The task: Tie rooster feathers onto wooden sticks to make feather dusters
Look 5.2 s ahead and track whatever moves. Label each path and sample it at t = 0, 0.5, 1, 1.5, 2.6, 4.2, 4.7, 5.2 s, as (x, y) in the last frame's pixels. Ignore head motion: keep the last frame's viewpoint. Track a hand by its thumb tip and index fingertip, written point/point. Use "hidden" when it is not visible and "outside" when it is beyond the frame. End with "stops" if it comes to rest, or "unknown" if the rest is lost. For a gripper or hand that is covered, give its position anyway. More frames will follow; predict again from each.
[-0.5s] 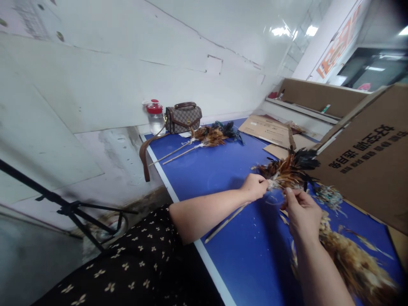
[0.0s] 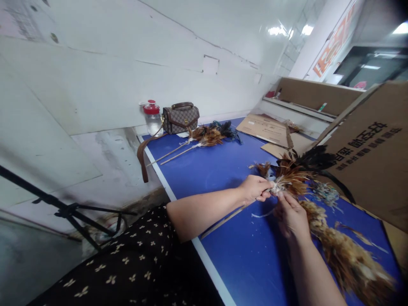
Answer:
feather duster with brown and black feathers on a wooden stick: (278, 186) (276, 190) (277, 188) (276, 188) (275, 187) (308, 218) (301, 202) (282, 184)
left hand: (280, 183)/(274, 191) (270, 188)/(273, 195) (272, 193)/(270, 199) (275, 199)/(270, 201) (277, 189)/(269, 197) (315, 225)/(297, 230) (308, 206)/(290, 211) (271, 212)/(271, 208)

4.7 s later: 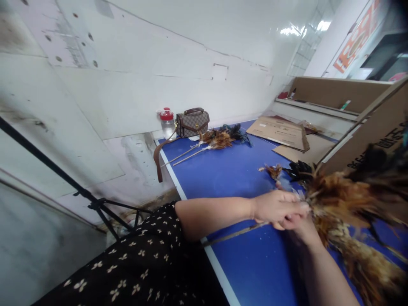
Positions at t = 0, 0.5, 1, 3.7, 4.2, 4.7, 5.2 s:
feather duster with brown and black feathers on a wooden stick: (312, 205) (293, 187) (289, 186) (293, 186) (291, 188) (291, 194) (288, 191)
left hand: (321, 209)/(301, 214) (282, 216)/(282, 211) (285, 199)/(287, 202) (280, 206)/(280, 208) (282, 199)/(281, 204) (283, 201)/(280, 208) (289, 191)/(279, 196)

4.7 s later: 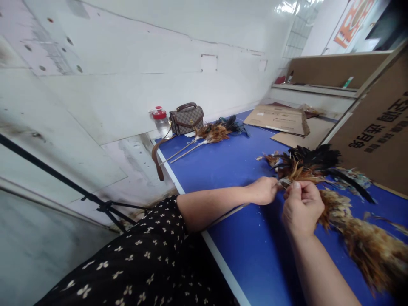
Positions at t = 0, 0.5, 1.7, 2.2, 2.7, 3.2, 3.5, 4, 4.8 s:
feather duster with brown and black feathers on a wooden stick: (288, 179) (285, 176) (284, 175) (280, 175) (280, 171) (279, 170) (282, 177) (283, 182) (283, 184)
left hand: (282, 187)/(279, 194) (286, 176)/(277, 182) (288, 175)/(281, 183) (284, 175)/(278, 183) (287, 173)/(276, 180) (283, 172)/(272, 181) (282, 173)/(278, 185) (280, 184)/(282, 189) (278, 186)/(278, 181)
right hand: (292, 177)/(291, 187) (294, 176)/(294, 183) (295, 177)/(294, 187) (294, 176)/(289, 187) (299, 175)/(298, 187) (288, 175)/(287, 185) (283, 178)/(283, 188) (276, 184)/(280, 189) unknown

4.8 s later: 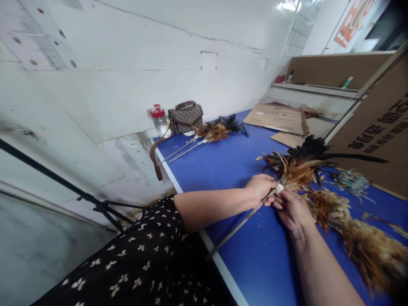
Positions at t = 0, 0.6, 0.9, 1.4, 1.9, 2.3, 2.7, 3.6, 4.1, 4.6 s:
feather duster with brown and black feathers on a wooden stick: (282, 184) (283, 182) (273, 175) (284, 182) (278, 183) (279, 184) (274, 186) (270, 187) (268, 184) (270, 187)
left hand: (278, 187)/(278, 182) (279, 185)/(278, 181) (267, 177)/(269, 175) (278, 185)/(278, 185) (270, 186)/(271, 186) (272, 185)/(273, 184) (268, 188)/(271, 176) (270, 187)/(267, 178) stops

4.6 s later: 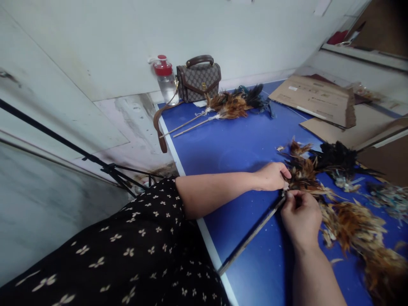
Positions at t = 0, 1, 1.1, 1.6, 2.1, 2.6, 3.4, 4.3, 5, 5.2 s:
feather duster with brown and black feathers on a wooden stick: (288, 188) (288, 189) (289, 188) (295, 191) (293, 188) (291, 185) (295, 186) (295, 183) stops
left hand: (287, 185)/(289, 180) (289, 186)/(292, 179) (290, 188)/(292, 179) (293, 187)/(293, 180) (290, 185)/(293, 180) (290, 187)/(292, 180) (291, 183)/(293, 182) (292, 191)/(288, 190) (291, 188)/(293, 189) (291, 190)/(294, 189)
right hand: (289, 194)/(287, 194) (280, 192)/(290, 192) (285, 192)/(290, 194) (301, 190)/(298, 196) (294, 189)/(298, 193) (286, 192)/(287, 194) (295, 190)/(295, 195) (296, 189)/(297, 195) (298, 190)/(300, 198) (299, 190)/(301, 198)

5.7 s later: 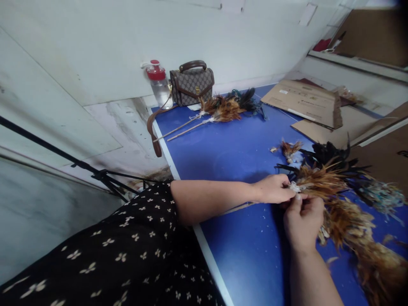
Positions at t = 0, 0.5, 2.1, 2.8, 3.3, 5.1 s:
feather duster with brown and black feathers on a wooden stick: (296, 187) (295, 185) (288, 181) (300, 191) (289, 174) (276, 162)
small bunch of brown feathers: hidden hidden hidden (327, 192) hidden (318, 193)
left hand: (296, 193)/(290, 193) (294, 185)/(286, 188) (287, 185)/(282, 182) (298, 198)/(293, 190) (285, 185)/(287, 173) (323, 202)/(299, 199)
right hand: (295, 191)/(298, 198) (294, 190)/(295, 196) (330, 197)/(333, 206) (311, 189)/(314, 198) unknown

